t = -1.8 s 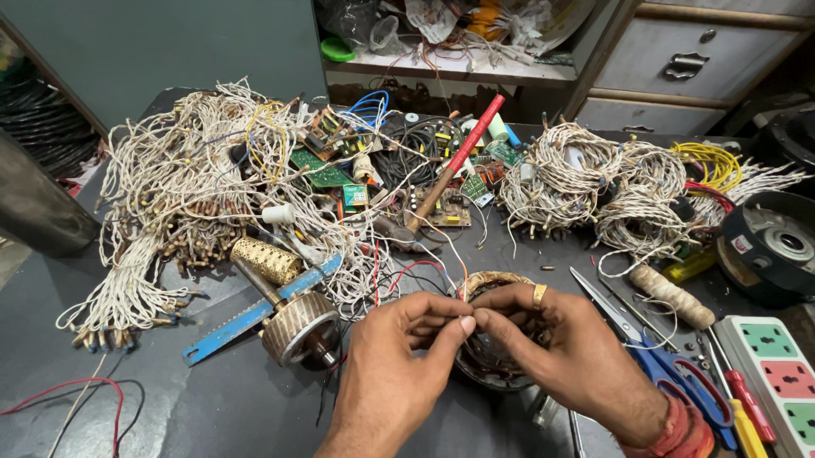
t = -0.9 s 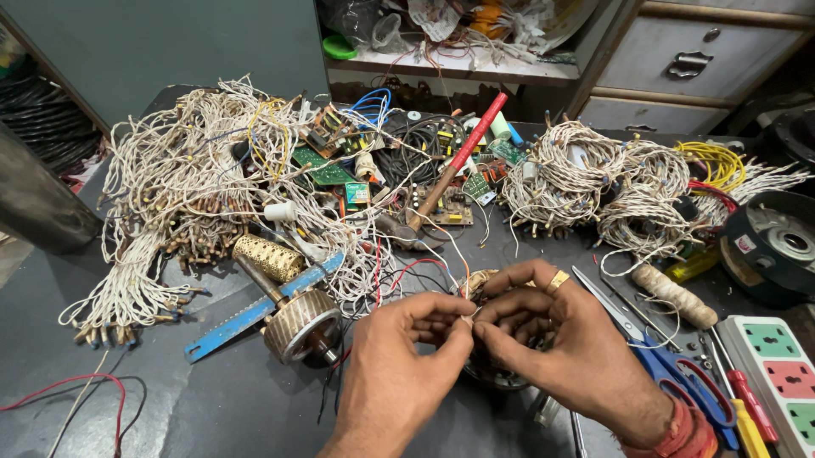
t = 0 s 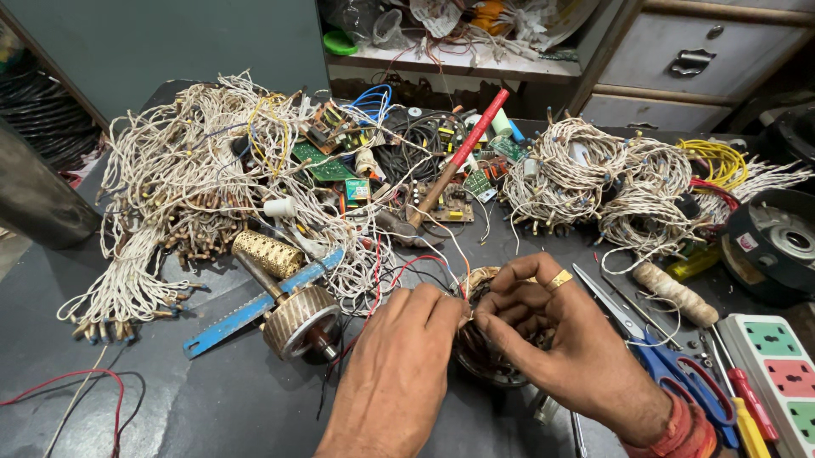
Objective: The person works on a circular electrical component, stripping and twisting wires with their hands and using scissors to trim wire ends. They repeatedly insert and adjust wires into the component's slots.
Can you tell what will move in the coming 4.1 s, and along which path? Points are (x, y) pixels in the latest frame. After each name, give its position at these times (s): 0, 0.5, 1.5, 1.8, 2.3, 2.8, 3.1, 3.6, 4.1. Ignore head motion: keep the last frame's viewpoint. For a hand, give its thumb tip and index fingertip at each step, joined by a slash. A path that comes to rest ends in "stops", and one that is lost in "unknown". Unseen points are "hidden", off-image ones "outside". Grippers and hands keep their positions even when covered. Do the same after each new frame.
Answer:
left hand: (440, 339)/(457, 311) (450, 332)/(455, 311) (454, 316)/(451, 307) (452, 313)/(448, 314) (457, 317)/(450, 317) (463, 318)/(452, 313) (460, 317)/(451, 313) (466, 317)/(454, 310) (453, 322)/(447, 312)
right hand: (485, 330)/(498, 292) (494, 324)/(498, 294) (491, 320)/(494, 304) (489, 329)/(497, 300) (486, 338)/(502, 299) (484, 346)/(498, 289) (489, 349)/(504, 280) (494, 337)/(507, 286) (494, 339)/(505, 293)

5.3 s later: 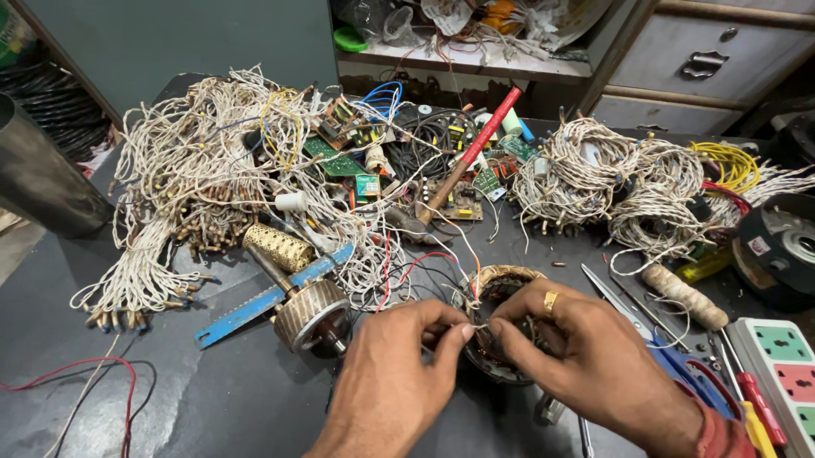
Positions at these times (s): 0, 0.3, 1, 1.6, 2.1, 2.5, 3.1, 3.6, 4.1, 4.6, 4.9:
short white binding thread: (480, 327) (478, 326) (487, 321) (491, 321) (489, 323) (484, 307) (488, 320) (481, 323) (489, 313) (479, 324) (477, 322)
left hand: (464, 332)/(462, 321) (464, 332)/(459, 316) (472, 327)/(460, 314) (478, 318)/(468, 310) (477, 324)/(468, 312) (472, 317)/(469, 288) (450, 312)/(447, 291) (470, 324)/(449, 326) (479, 306)/(470, 326) (468, 308)/(458, 321) (467, 308)/(455, 321)
right hand: (503, 339)/(507, 332) (499, 336)/(500, 319) (502, 326)/(503, 319) (496, 323)/(498, 301) (496, 329)/(505, 309) (505, 318)/(498, 320) (546, 318)/(522, 295) (502, 323)/(493, 311) (499, 319)/(494, 306) (483, 327)/(502, 309) (482, 323)/(501, 307)

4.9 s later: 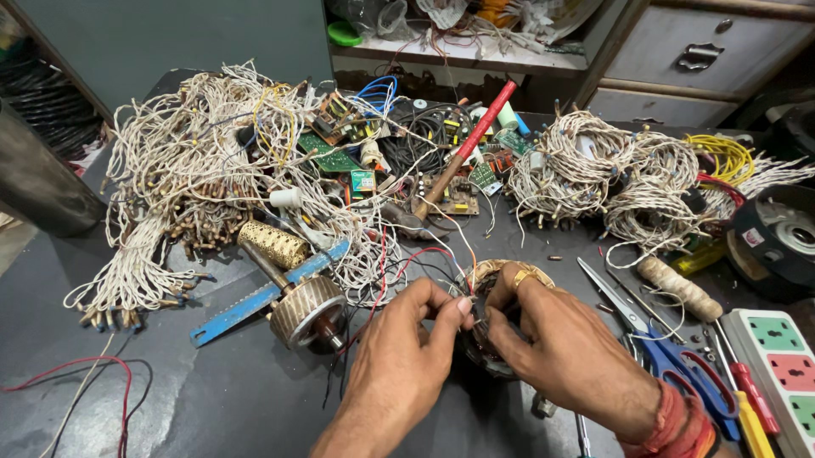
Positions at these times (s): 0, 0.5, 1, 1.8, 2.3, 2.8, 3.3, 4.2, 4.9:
short white binding thread: (474, 317) (459, 326) (471, 323) (478, 310) (490, 317) (490, 315) (481, 310) (477, 312) (478, 305)
left hand: (463, 303)/(452, 315) (431, 301)/(420, 298) (465, 330)/(444, 330) (472, 313)/(458, 315) (477, 326)/(483, 310) (484, 325)/(483, 298) (488, 317)/(469, 305) (470, 316)/(468, 311) (473, 312)/(468, 307)
right hand: (479, 317)/(497, 301) (482, 323)/(496, 304) (481, 323)/(497, 306) (483, 323)/(498, 308) (502, 310)/(492, 311) (489, 304)/(484, 317) (498, 319)/(480, 314) (489, 310)/(480, 305) (497, 324)/(492, 311)

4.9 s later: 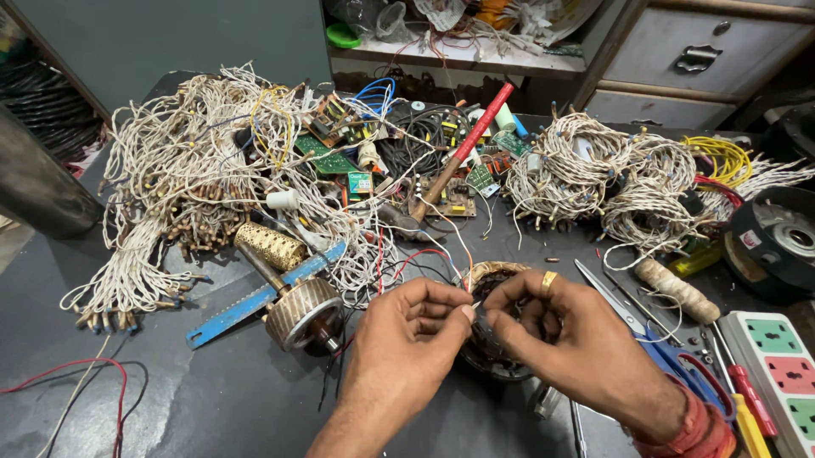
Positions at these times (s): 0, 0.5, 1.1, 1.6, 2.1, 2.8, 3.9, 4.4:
left hand: (470, 314)/(465, 309) (465, 316)/(467, 305) (467, 316)/(465, 294) (465, 316)/(468, 300) (466, 314)/(465, 294) (468, 318)/(467, 290) (465, 309)/(466, 280) (454, 311)/(455, 269)

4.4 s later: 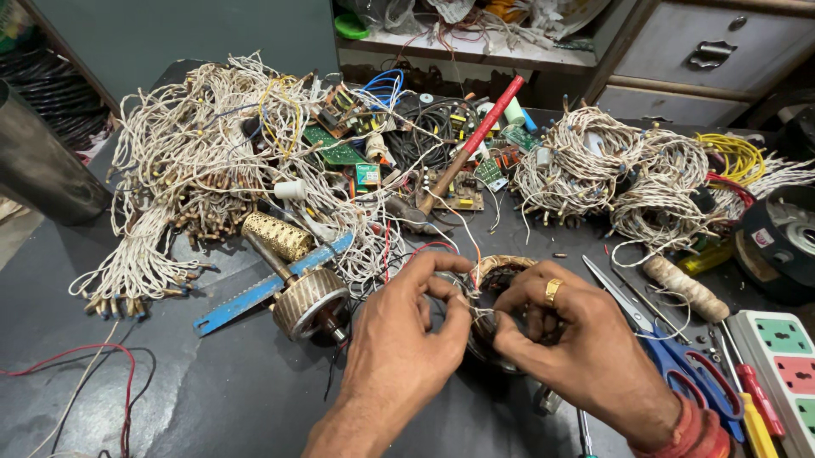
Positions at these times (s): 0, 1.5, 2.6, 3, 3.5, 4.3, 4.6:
blue-handled scissors: (663, 343) (663, 343) (663, 343) (663, 343) (663, 343) (735, 354) (572, 421)
short white binding thread: (481, 310) (491, 311) (486, 314) (499, 302) (480, 297) (474, 298) (471, 296)
left hand: (460, 304)/(462, 262) (479, 317)/(476, 298) (471, 301)/(469, 292) (494, 318)/(483, 304) (477, 306)/(467, 297) (470, 304)/(460, 308) (465, 301)/(457, 305)
right hand: (498, 331)/(503, 320) (510, 320)/(511, 307) (511, 318)/(505, 306) (577, 271)/(577, 270) (645, 406)/(652, 387) (775, 368)/(790, 351) (622, 381)/(577, 352)

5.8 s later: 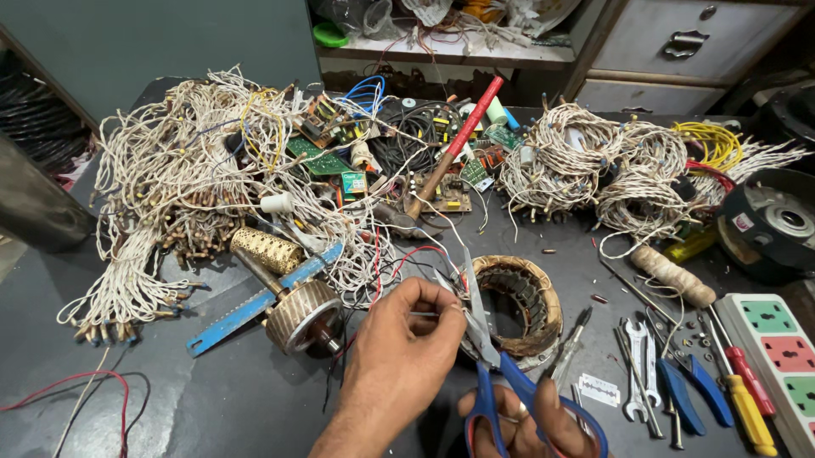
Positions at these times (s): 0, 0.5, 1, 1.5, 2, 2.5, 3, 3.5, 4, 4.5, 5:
short white binding thread: (463, 307) (464, 313) (461, 312) (463, 306) (459, 302) (455, 293) stops
right hand: (549, 382)/(472, 407) (566, 354)/(461, 396) (560, 364)/(464, 402) (545, 367)/(457, 403) (563, 366)/(465, 402) (554, 370)/(476, 377) (550, 370)/(460, 404) (540, 392)/(461, 414) (547, 366)/(465, 406) (545, 364)/(463, 374) (544, 364)/(463, 401)

